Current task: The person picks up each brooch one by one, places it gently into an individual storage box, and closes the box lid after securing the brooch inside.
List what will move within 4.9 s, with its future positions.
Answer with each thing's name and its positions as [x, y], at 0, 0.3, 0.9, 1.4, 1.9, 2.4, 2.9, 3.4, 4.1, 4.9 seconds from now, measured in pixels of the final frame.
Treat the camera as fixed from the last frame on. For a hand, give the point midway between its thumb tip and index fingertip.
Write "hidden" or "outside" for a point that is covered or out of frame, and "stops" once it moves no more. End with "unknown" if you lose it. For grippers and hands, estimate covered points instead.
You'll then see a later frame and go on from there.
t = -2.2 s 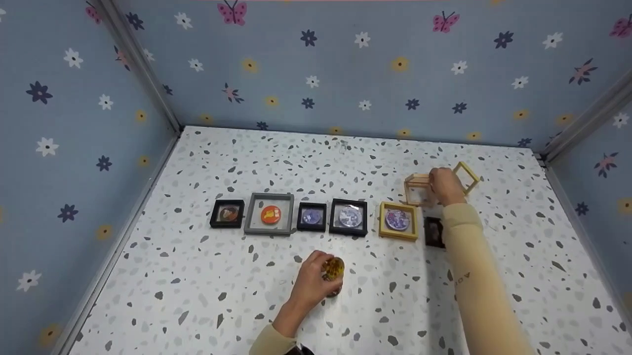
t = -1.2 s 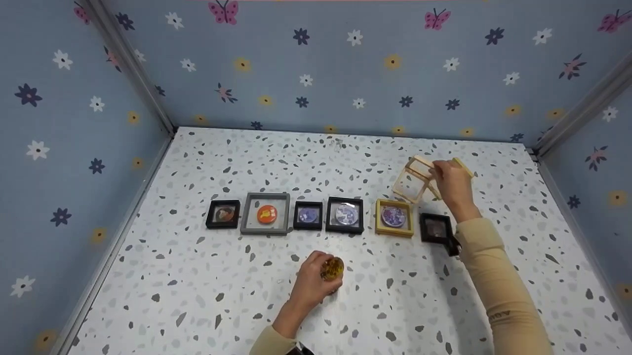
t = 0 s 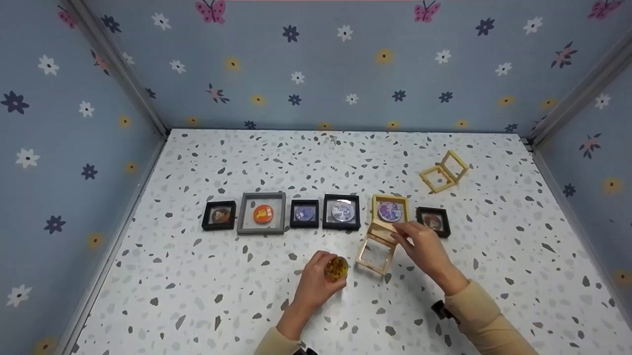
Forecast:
round amber-gold brooch: [337, 267] [340, 270] [352, 269] [365, 265] [373, 266] [373, 265] [373, 265] [370, 265] stops
light wood-colored hinged display box: [378, 248] [374, 256] [374, 259] [376, 260] [377, 260] [376, 259] [375, 259] [374, 260] [370, 262] [368, 263]
left hand: [335, 262] [338, 264] [349, 264] [360, 259] [366, 256] [365, 256] [364, 257] [363, 260] [347, 268] [348, 266]
right hand: [384, 227] [379, 234] [378, 239] [378, 239] [379, 238] [379, 239] [378, 240] [378, 239] [376, 244] [363, 268]

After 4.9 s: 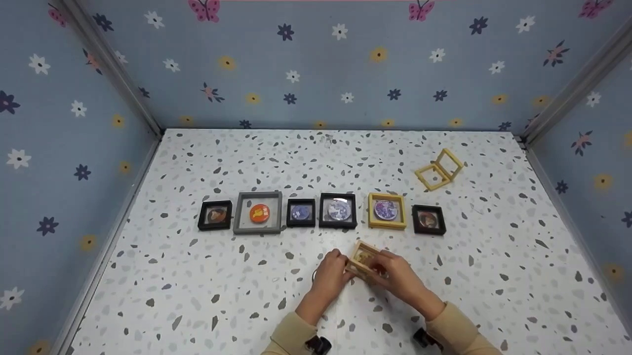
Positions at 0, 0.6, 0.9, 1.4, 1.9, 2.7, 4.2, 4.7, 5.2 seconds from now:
round amber-gold brooch: [363, 261] [364, 260] [364, 261] [370, 263] [380, 264] [409, 265] [465, 252] [469, 238] [467, 228]
light wood-colored hinged display box: [364, 261] [365, 261] [365, 262] [370, 263] [380, 264] [409, 265] [464, 251] [469, 238] [467, 228]
round dark brooch with orange center: hidden hidden hidden [327, 273] [323, 279] [325, 280] [313, 275] stops
left hand: [345, 265] [344, 265] [343, 264] [330, 263] [322, 274] [320, 274] [309, 271] stops
right hand: [359, 267] [358, 272] [359, 272] [366, 273] [380, 274] [410, 273] [467, 257] [471, 243] [468, 234]

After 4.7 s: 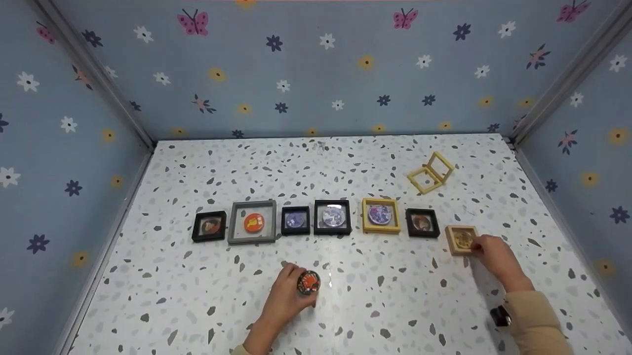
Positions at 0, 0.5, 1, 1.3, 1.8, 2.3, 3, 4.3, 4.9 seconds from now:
light wood-colored hinged display box: [462, 240] [460, 230] stops
right hand: [465, 245] [462, 236] [461, 232] [461, 224] [451, 201] [449, 176] [444, 163] [444, 164] [450, 159]

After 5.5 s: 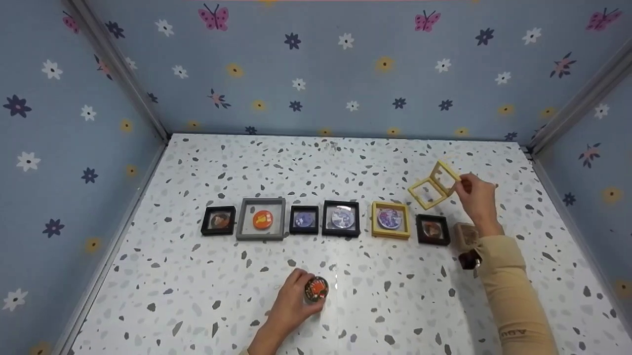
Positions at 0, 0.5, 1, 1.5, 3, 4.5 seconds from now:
round dark brooch with orange center: [316, 288] [317, 288] [319, 286] [326, 286] [353, 277] [355, 276]
small yellow hinged display box: [436, 186] [413, 209] [393, 233] [371, 262] [360, 270] [358, 272]
left hand: [312, 285] [314, 284] [317, 283] [323, 281] [349, 271] [346, 272]
right hand: [450, 175] [429, 197] [406, 220] [382, 244] [370, 252] [369, 253]

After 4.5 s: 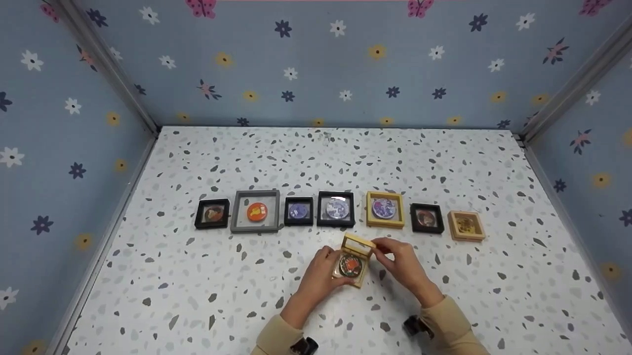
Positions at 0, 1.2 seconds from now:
right hand: [364, 243] [354, 270]

